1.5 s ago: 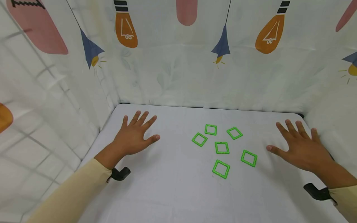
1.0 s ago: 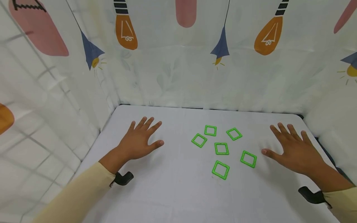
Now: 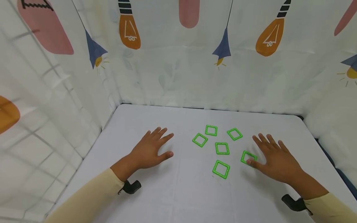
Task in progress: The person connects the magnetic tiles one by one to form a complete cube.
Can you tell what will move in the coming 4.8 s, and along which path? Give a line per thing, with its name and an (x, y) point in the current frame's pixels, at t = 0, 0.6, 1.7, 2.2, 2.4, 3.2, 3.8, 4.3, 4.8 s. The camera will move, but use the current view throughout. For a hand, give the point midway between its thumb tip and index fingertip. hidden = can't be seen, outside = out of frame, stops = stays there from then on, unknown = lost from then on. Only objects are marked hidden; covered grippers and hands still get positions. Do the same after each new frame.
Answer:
green square magnetic tile: (221, 169) (221, 169) (221, 169) (221, 169) (221, 169) (218, 170) (211, 171) (208, 172) (206, 172)
left hand: (167, 145) (172, 151) (181, 162) (184, 165) (186, 166) (189, 172) (192, 172) stops
right hand: (248, 150) (240, 156) (226, 168) (222, 173) (221, 174) (216, 174) (209, 175) (206, 175) (204, 176)

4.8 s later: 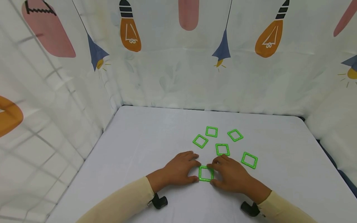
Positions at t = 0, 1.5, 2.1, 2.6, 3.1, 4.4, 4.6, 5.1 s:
green square magnetic tile: (223, 149) (223, 149) (222, 150) (223, 149) (224, 149) (216, 155) (215, 157) (211, 159)
right hand: (204, 177) (223, 150) (222, 150) (222, 150) (223, 150) (217, 157) (215, 158) (211, 160)

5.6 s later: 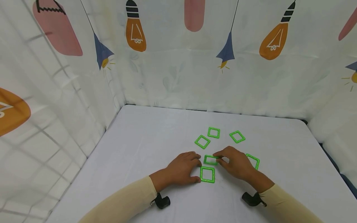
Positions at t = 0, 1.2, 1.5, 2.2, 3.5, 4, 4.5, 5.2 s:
green square magnetic tile: (211, 160) (209, 162) (209, 162) (209, 164) (204, 166) stops
right hand: (211, 161) (209, 164) (209, 164) (208, 164) (202, 164) (211, 160) (228, 158) (244, 160)

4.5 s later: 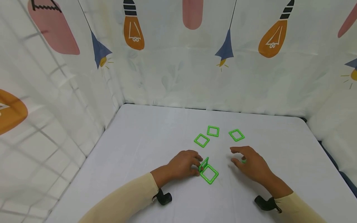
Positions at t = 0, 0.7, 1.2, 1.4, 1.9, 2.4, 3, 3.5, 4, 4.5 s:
green square magnetic tile: (245, 160) (245, 160) (245, 160) (245, 160) (252, 160) (252, 160) (250, 160) (242, 160) (233, 158) (226, 159)
right hand: (227, 157) (243, 158) (251, 162) (252, 162) (252, 163) (252, 164) (253, 160) (245, 162) (237, 161) (231, 162)

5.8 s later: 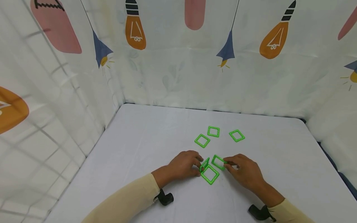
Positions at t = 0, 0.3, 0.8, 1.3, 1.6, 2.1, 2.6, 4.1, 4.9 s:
green square magnetic tile: (219, 162) (217, 163) (216, 164) (215, 165) (215, 165) (215, 165) (216, 165) (213, 162) (208, 161)
right hand: (220, 166) (219, 166) (217, 169) (216, 170) (216, 171) (215, 170) (217, 169) (213, 170) (214, 166)

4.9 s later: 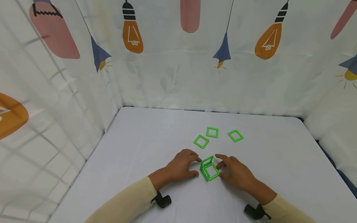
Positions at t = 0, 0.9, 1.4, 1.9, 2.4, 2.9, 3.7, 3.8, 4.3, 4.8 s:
right hand: (214, 167) (210, 165) (211, 163) (224, 151) (232, 140) (235, 137) (234, 137) (234, 137) (234, 136) (237, 135)

